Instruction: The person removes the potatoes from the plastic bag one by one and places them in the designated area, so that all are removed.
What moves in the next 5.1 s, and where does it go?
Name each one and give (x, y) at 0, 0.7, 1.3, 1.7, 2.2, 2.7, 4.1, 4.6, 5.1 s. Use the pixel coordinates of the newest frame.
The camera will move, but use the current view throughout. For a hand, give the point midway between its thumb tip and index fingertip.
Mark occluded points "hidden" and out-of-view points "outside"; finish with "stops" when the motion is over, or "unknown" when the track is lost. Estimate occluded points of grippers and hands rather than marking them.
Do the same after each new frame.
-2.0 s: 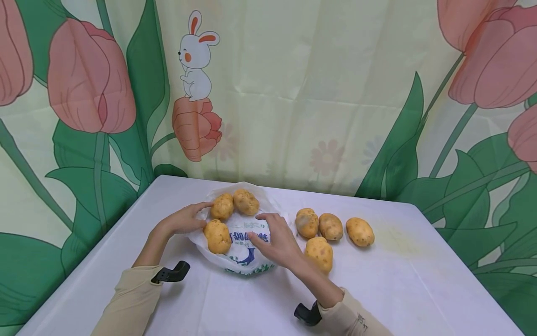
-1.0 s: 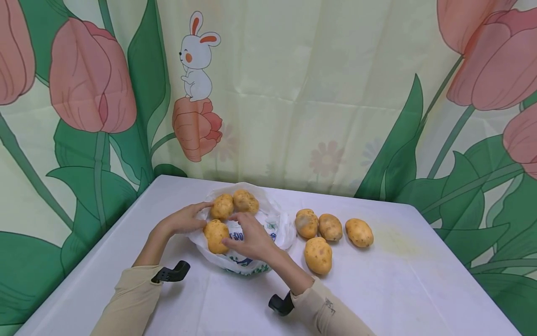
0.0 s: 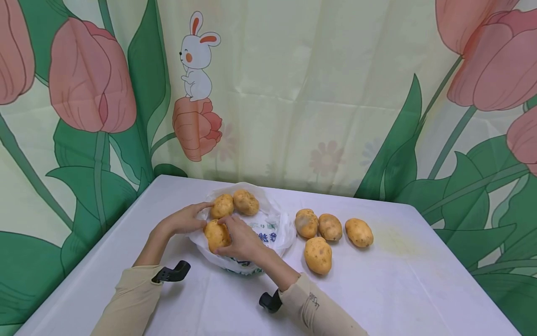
large yellow potato: (217, 235) (222, 234) (236, 232) (249, 235) (262, 237) (275, 238) (314, 237) (328, 239) (339, 242)
right hand: (218, 239) (224, 235) (240, 234) (252, 237) (267, 240) (280, 242) (322, 241) (336, 243) (347, 246)

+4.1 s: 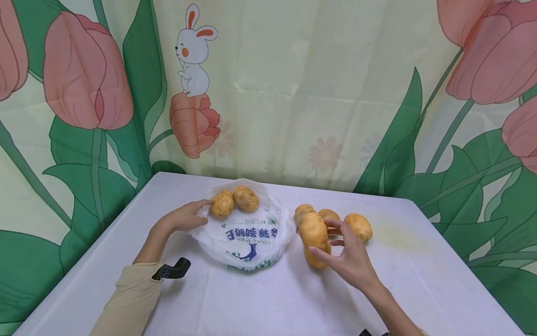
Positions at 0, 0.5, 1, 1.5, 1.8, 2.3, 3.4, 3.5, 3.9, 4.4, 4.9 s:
large yellow potato: (313, 232) (326, 235) (337, 238) (344, 241) (346, 245) (343, 250) stops
right hand: (321, 237) (334, 239) (346, 241) (353, 243) (354, 247) (349, 251) (333, 235) (329, 233) (315, 228) (298, 221) (283, 216)

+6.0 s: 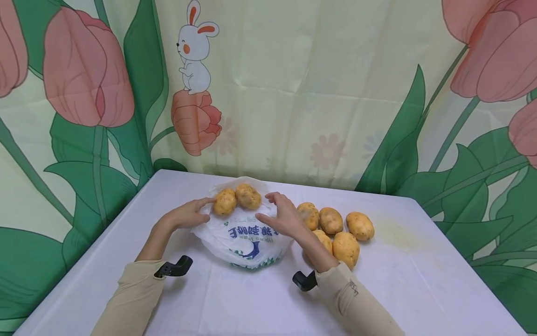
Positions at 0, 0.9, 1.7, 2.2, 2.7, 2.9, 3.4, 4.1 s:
right hand: (264, 207) (252, 200) (252, 196) (250, 197) (253, 198) (253, 198) (257, 197) (263, 203)

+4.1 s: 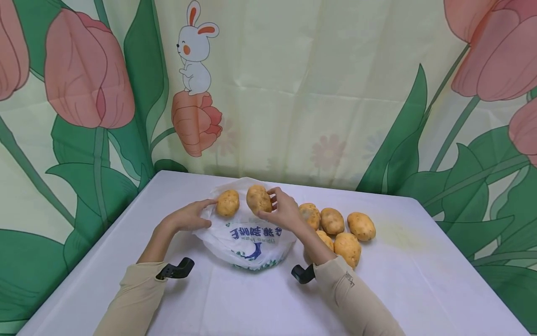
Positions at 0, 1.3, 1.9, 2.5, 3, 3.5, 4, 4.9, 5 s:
brown-patched potato: (259, 201) (271, 223) (284, 227) (302, 226) (316, 224) (328, 226) (338, 227) (363, 231) (364, 232)
right hand: (264, 204) (276, 228) (290, 232) (309, 233) (324, 230) (336, 230) (347, 232) (372, 237) (375, 238)

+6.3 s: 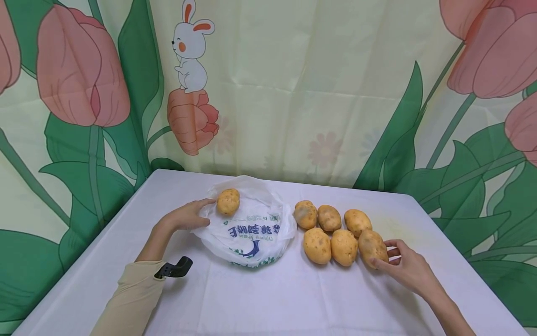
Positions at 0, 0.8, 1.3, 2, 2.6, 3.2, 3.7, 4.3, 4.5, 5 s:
right hand: (382, 253) (381, 252) (370, 240) (342, 228) (317, 223) (300, 220) (287, 219) (274, 215) (270, 213) (258, 210)

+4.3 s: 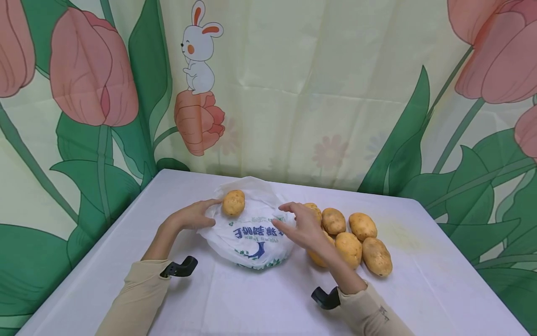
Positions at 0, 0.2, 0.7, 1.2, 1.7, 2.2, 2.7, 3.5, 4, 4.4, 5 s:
right hand: (279, 216) (275, 215) (263, 212) (255, 207) (248, 205) (244, 202) (240, 201) (238, 202) stops

